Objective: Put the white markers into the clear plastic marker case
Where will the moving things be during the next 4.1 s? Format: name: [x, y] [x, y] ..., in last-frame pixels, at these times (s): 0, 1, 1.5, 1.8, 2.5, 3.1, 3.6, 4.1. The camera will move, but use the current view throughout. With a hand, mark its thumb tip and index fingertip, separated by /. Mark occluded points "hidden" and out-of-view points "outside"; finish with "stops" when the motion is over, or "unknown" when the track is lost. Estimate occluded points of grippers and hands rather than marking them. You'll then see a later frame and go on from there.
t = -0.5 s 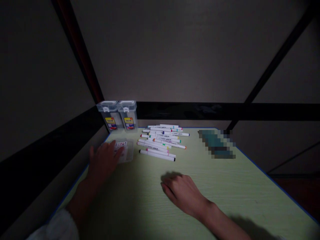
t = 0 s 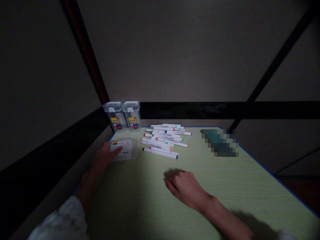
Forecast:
clear plastic marker case: [122, 149] [125, 150] [126, 151] [126, 151] [125, 154] [122, 149] [144, 149] [161, 163]
left hand: [121, 146]/[112, 144] [123, 146]/[111, 143] [124, 147]/[111, 142] [124, 148]/[112, 142] [121, 149]/[110, 142] [118, 146]/[110, 135] [137, 147]/[131, 134] [154, 158]/[147, 144]
right hand: [167, 179]/[171, 185] [168, 179]/[172, 185] [168, 179]/[172, 185] [168, 179]/[173, 185] [168, 180]/[173, 185] [168, 181]/[172, 186] [176, 167]/[176, 168] [184, 160]/[183, 147]

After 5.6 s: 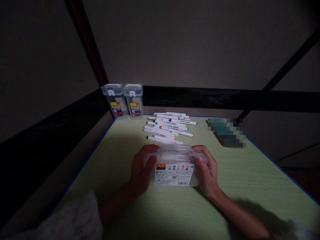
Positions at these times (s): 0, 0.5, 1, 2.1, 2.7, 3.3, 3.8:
clear plastic marker case: [174, 166] [173, 167] [173, 167] [177, 160] stops
left hand: [155, 154]/[159, 151] [154, 151]/[158, 151] [154, 150]/[158, 152] [166, 157]/[163, 148] [166, 157]/[162, 151] [166, 158]/[162, 153] [167, 161]/[161, 156]
right hand: [195, 157]/[190, 155] [195, 157]/[189, 155] [193, 156]/[189, 156] [204, 150]/[196, 150] [203, 148]/[196, 153] [203, 148]/[197, 156] [203, 145]/[201, 157]

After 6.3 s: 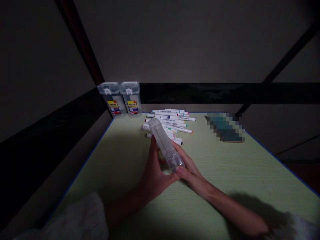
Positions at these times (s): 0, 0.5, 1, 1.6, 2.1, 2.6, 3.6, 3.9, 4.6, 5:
clear plastic marker case: [166, 145] [167, 146] [169, 143] [169, 140] [167, 139] [165, 137] [162, 135] [163, 136] [166, 138] [169, 138]
left hand: [184, 173]/[160, 135] [182, 171]/[157, 135] [180, 172]/[158, 136] [174, 165]/[157, 134] [164, 159]/[161, 147] [153, 147]/[154, 144] [143, 141]/[147, 138] [145, 140]/[148, 137] [148, 141]/[154, 137] [153, 143]/[154, 141]
right hand: [178, 170]/[167, 141] [180, 168]/[168, 140] [189, 159]/[171, 139] [205, 143]/[179, 132] [210, 140]/[182, 130] [208, 138]/[185, 129] [195, 140]/[189, 136] [194, 144]/[193, 132] [201, 134]/[199, 130] [200, 140]/[203, 130]

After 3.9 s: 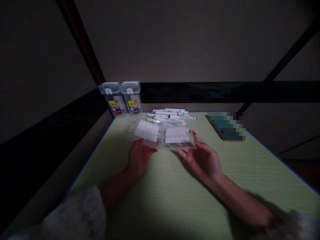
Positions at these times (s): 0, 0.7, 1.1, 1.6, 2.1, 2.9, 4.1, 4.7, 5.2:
clear plastic marker case: [163, 135] [166, 136] [169, 137] [171, 141] [168, 146] [179, 165] stops
left hand: [146, 139]/[149, 136] [149, 139]/[154, 136] [153, 142]/[154, 139] [132, 126]/[143, 124] unknown
right hand: [194, 142]/[193, 131] [201, 132]/[199, 128] [200, 139]/[203, 128] [202, 137]/[203, 127] [199, 139]/[198, 124] [201, 142]/[204, 144] [198, 143]/[202, 146] [198, 142]/[202, 142] [198, 142]/[202, 142]

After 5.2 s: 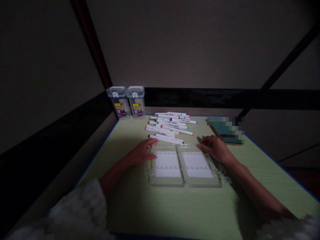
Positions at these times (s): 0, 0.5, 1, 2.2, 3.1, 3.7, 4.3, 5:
left hand: [157, 158]/[159, 143] [158, 159]/[159, 144] [162, 160]/[161, 144] [148, 142]/[154, 137] [152, 144]/[153, 142] [152, 143]/[152, 141] [151, 139]/[151, 136] [153, 140]/[155, 136]
right hand: [198, 145]/[202, 145] [200, 144]/[203, 143] [203, 142]/[205, 140] [195, 148]/[193, 148] [193, 150]/[191, 150] [192, 151]/[190, 151] [192, 151]/[187, 145] [191, 151]/[186, 136]

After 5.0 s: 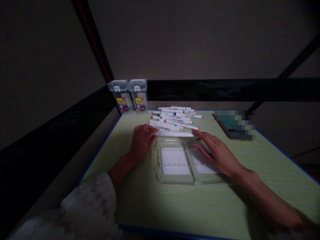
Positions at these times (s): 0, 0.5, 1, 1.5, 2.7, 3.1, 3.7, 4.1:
white marker with dark ends: [176, 134] [178, 137] [177, 142] [178, 141] [167, 151] [167, 156] [166, 161] [167, 161]
left hand: [157, 136]/[158, 131] [157, 137]/[159, 132] [156, 136]/[159, 129] [157, 135]/[160, 131] [158, 133]/[160, 128] [161, 136]/[163, 132] [163, 139]/[164, 136] [163, 141]/[164, 138]
right hand: [196, 146]/[191, 131] [199, 147]/[192, 140] [196, 157]/[190, 150] [195, 159]/[192, 155] [176, 172]/[180, 178] [175, 182]/[175, 185] [171, 188]/[169, 188] [170, 188]/[170, 190]

